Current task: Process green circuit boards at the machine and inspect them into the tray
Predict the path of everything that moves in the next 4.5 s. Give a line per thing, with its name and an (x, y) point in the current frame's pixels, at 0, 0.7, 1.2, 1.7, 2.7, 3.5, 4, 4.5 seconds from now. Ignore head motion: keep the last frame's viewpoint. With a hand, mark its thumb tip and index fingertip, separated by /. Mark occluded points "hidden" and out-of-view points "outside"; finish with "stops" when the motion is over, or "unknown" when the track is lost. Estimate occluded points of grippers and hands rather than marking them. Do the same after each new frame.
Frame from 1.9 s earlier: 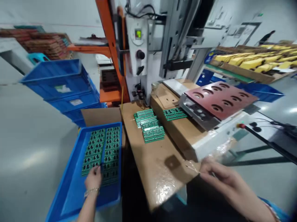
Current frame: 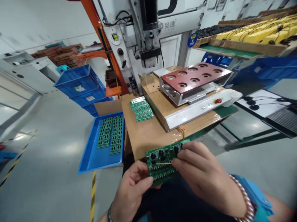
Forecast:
right hand: (180, 165)/(171, 165) (181, 161)/(173, 162) (183, 166)/(175, 167) (183, 166)/(177, 168) (183, 165)/(176, 166) (179, 168)/(175, 170) (178, 170)/(175, 172) (183, 166)/(177, 167)

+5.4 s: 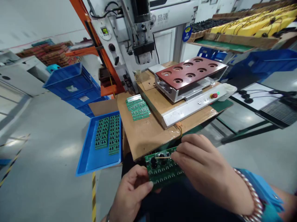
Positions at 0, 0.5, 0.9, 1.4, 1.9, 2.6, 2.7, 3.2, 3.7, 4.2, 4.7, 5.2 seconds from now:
thin wooden stick: (163, 158) (162, 163) (163, 158) (165, 161) (170, 158) (171, 155) (171, 155) (170, 158) (170, 159) (170, 160) (167, 159) (170, 158)
right hand: (179, 160)/(172, 162) (175, 169)/(174, 169) (179, 162)/(173, 163) (180, 167)/(177, 169) (187, 161)/(179, 162) (188, 158)/(180, 161) (187, 158)/(180, 162) (186, 165)/(180, 169) (185, 164)/(181, 170) (187, 165)/(183, 173) (186, 165)/(182, 172) (188, 164)/(183, 169)

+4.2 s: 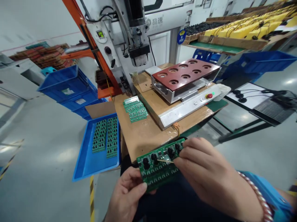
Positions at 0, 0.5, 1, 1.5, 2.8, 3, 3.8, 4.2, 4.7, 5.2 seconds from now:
right hand: (182, 165)/(179, 173) (181, 165)/(177, 172) (183, 164)/(179, 169) (181, 161)/(175, 166) (180, 165)/(175, 170) (180, 165)/(175, 170) (184, 161)/(178, 165) (183, 165)/(179, 171) (182, 165)/(177, 170) (183, 169)/(178, 175)

